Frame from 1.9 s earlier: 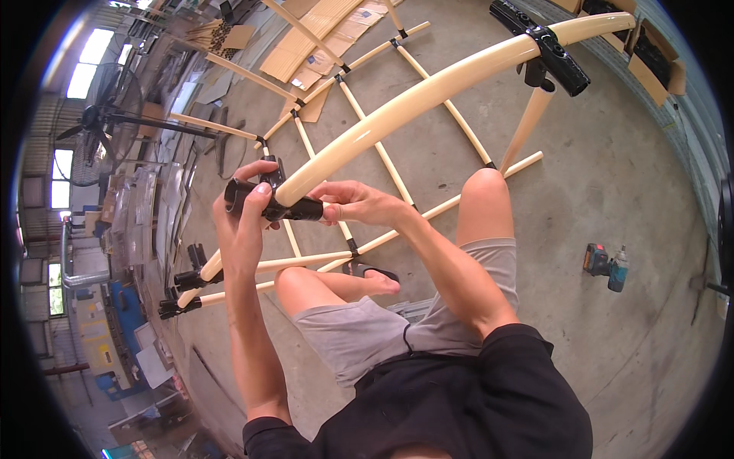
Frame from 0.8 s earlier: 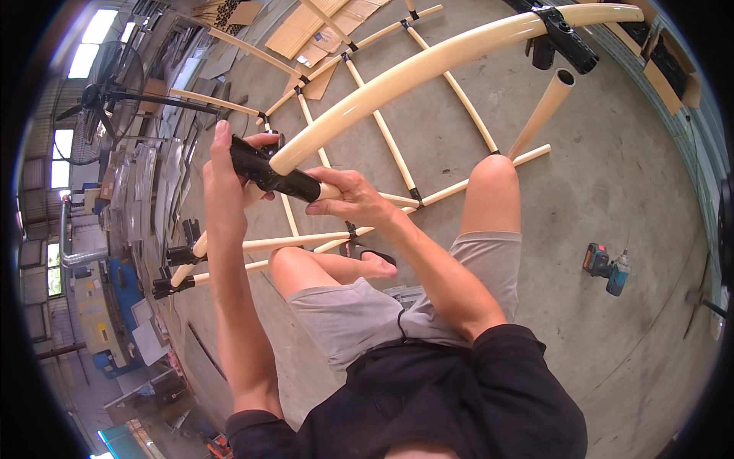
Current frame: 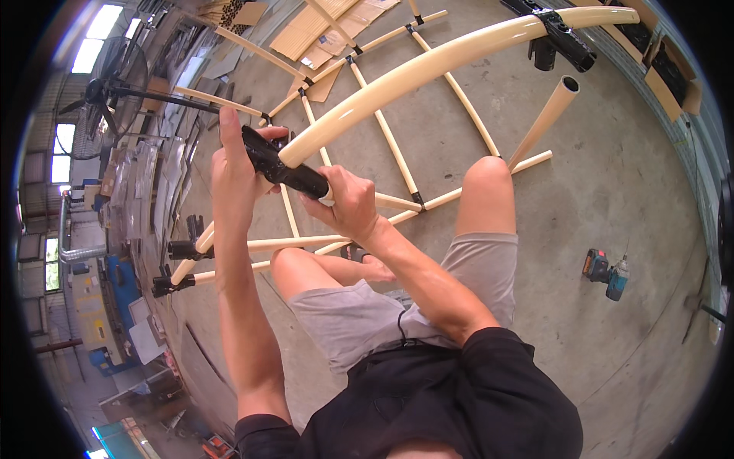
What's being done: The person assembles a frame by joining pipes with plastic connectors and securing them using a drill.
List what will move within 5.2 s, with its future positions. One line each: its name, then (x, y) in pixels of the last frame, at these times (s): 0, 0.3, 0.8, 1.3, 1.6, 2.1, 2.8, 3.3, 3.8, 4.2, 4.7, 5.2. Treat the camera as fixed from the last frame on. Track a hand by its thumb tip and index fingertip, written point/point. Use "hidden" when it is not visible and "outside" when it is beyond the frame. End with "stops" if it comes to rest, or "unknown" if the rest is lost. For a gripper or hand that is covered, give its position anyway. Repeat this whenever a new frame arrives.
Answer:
long beige pipe with black connectors: (302, 147) (301, 148) (303, 158) (309, 170) (311, 166) (310, 164) (304, 165) (308, 165) (310, 165) (298, 164) (296, 175) (275, 191)
short beige pipe: (542, 124) (542, 124) (542, 124) (542, 124) (542, 124) (542, 124) (541, 127) (539, 133) (550, 109) (548, 107) (544, 132) (535, 123)
left hand: (225, 108)/(281, 138) (231, 116)/(281, 136) (232, 135)/(281, 141) (235, 154)/(283, 152) (235, 161)/(277, 151) (220, 156)/(240, 130) (575, 12)/(540, 4) (591, 53)/outside (580, 55)/(558, 1) (577, 58)/(560, 5) (576, 68)/(566, 12) (566, 77)/outside
right hand: (306, 192)/(321, 174) (306, 193)/(319, 174) (301, 196)/(315, 176) (309, 202)/(310, 175) (307, 204)/(307, 172) (611, 154)/(608, 149) (562, 102)/(573, 90) (544, 78)/(565, 65) (542, 81)/(559, 70) (541, 81)/(559, 71) (543, 84)/(560, 73) (558, 102)/(573, 87)

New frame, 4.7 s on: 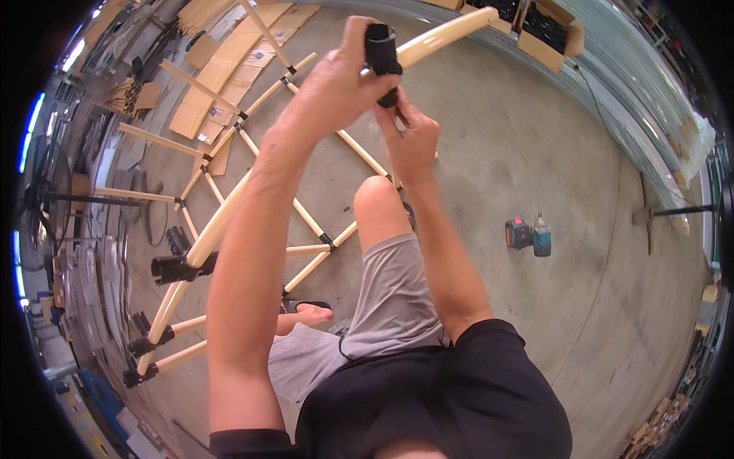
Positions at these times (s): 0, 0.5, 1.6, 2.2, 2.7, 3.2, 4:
long beige pipe with black connectors: (200, 252) (189, 270) (204, 248) (234, 219) (204, 258) (221, 221) (201, 262)
left hand: (392, 79)/(373, 32) (346, 106)/(284, 42) (177, 273)/(180, 283) (183, 264)/(192, 272) (159, 305)/(160, 307) (145, 341)/(134, 336) (147, 333)/(158, 333)
right hand: (375, 104)/(393, 86) (398, 113)/(412, 92) (237, 156)/(238, 152) (263, 137)/(261, 127) (247, 155)/(247, 147) (466, 214)/(477, 199) (524, 229)/(535, 224)

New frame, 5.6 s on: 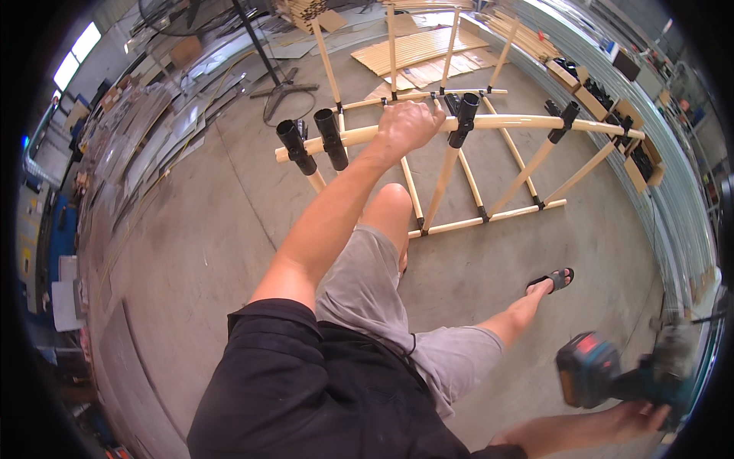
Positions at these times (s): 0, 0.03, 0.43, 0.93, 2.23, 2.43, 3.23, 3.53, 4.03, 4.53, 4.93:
teal cordless drill: (633, 379) (639, 383) (524, 322) (369, 254) (357, 244) (355, 245) (354, 241) (358, 243) (364, 247) (407, 263) (417, 253)
left hand: (439, 109)/(418, 123) (438, 109)/(418, 122) (438, 120)/(419, 121) (296, 150)/(295, 131) (290, 148)/(308, 148) (290, 147)/(308, 149) (287, 149)/(307, 151) (289, 148)/(308, 151) (295, 150)/(314, 152) (315, 150)/(331, 164) (327, 140)/(325, 107)
right hand: (650, 397)/(663, 371) (650, 404)/(665, 376) (537, 308)/(558, 285) (355, 257)/(346, 224) (351, 243)/(349, 226) (348, 243)/(347, 225) (347, 238)/(346, 224) (350, 238)/(351, 223) (357, 241)/(355, 223) (405, 263)/(396, 232) (413, 250)/(408, 222)

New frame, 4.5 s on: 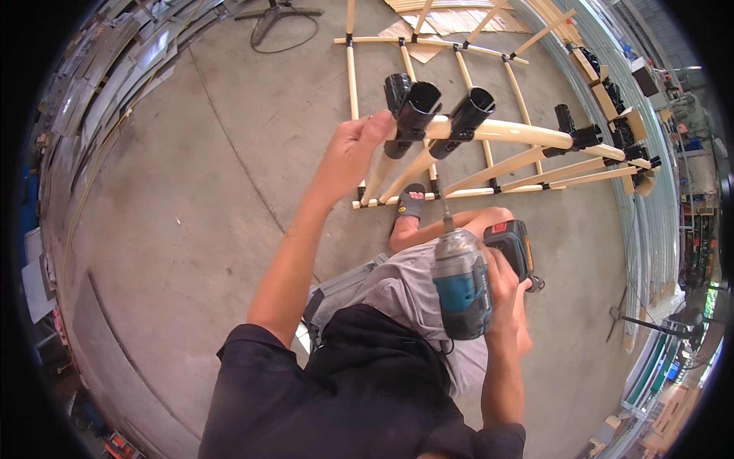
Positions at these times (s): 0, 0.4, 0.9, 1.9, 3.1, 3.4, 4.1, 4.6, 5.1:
teal cordless drill: (478, 273) (491, 263) (475, 254) (479, 245) (470, 236) (472, 240) (552, 237) (532, 235) (536, 230)
left hand: (388, 116)/(395, 133) (429, 115)/(433, 64) (459, 133)/(428, 104) (480, 141)/(457, 125) (439, 125)/(422, 99) (463, 141)/(448, 109) (554, 131)/(547, 97) (536, 135)/(538, 108) (546, 139)/(550, 109)
right hand: (474, 271)/(475, 241) (486, 259)/(489, 231) (469, 245)/(476, 220) (479, 237)/(483, 223) (460, 231)/(466, 214) (459, 242)/(465, 223) (546, 232)/(561, 211) (524, 232)/(538, 208) (528, 226)/(542, 202)

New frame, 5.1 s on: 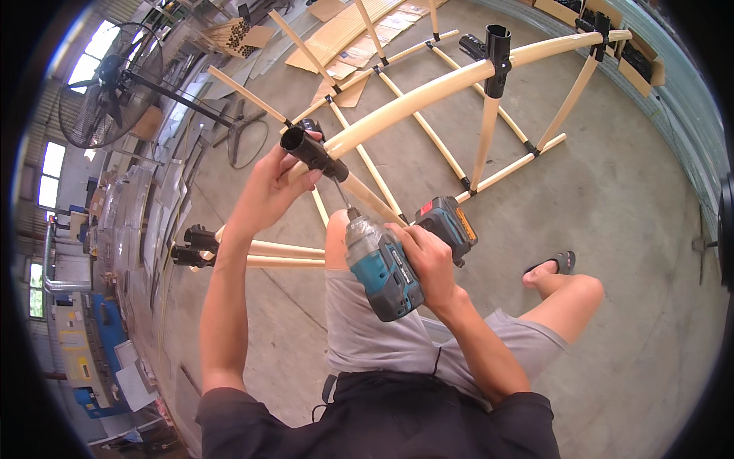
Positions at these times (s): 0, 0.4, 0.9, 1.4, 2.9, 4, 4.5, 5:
teal cordless drill: (404, 256) (410, 249) (399, 259) (402, 256) (532, 182) (538, 174) (536, 177) (527, 177)
left hand: (319, 175)/(317, 136) (321, 169)/(321, 132) (324, 166)/(327, 137) (322, 166)/(320, 136) (473, 82)/(452, 66) (473, 85)/(452, 66) (470, 86)/(446, 69) (462, 86)/(444, 54)
right hand: (396, 254)/(390, 223) (401, 250)/(402, 225) (388, 250)/(394, 233) (392, 250)/(396, 236) (515, 185)/(523, 173) (523, 177)/(530, 159) (527, 171)/(533, 151) (517, 172)/(524, 160)

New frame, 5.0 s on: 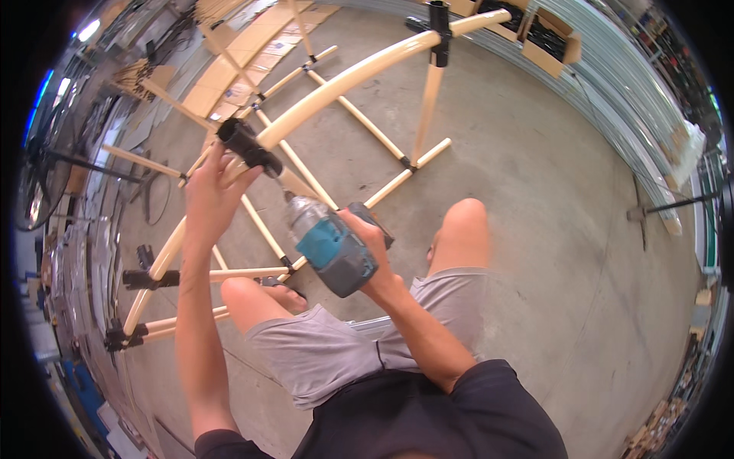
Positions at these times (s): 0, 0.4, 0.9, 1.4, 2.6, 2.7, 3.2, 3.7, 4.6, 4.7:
teal cordless drill: (336, 244) (336, 241) (338, 252) (464, 177) (476, 142) (479, 140) (480, 134) stops
left hand: (253, 171)/(235, 140) (252, 168)/(238, 134) (246, 180)/(232, 142) (396, 84)/(377, 27) (421, 71)/(409, 37) (417, 71)/(408, 38) (422, 70)/(412, 36) (419, 69)/(410, 38) (422, 60)/(418, 37) (423, 59)/(421, 36)
right hand: (322, 244)/(332, 227) (322, 250)/(332, 229) (324, 256)/(322, 222) (438, 183)/(441, 174) (463, 140)/(465, 130) (466, 138)/(470, 128) (466, 134)/(474, 124) (463, 139)/(466, 126) (470, 131)/(475, 118) (468, 132)/(470, 119)

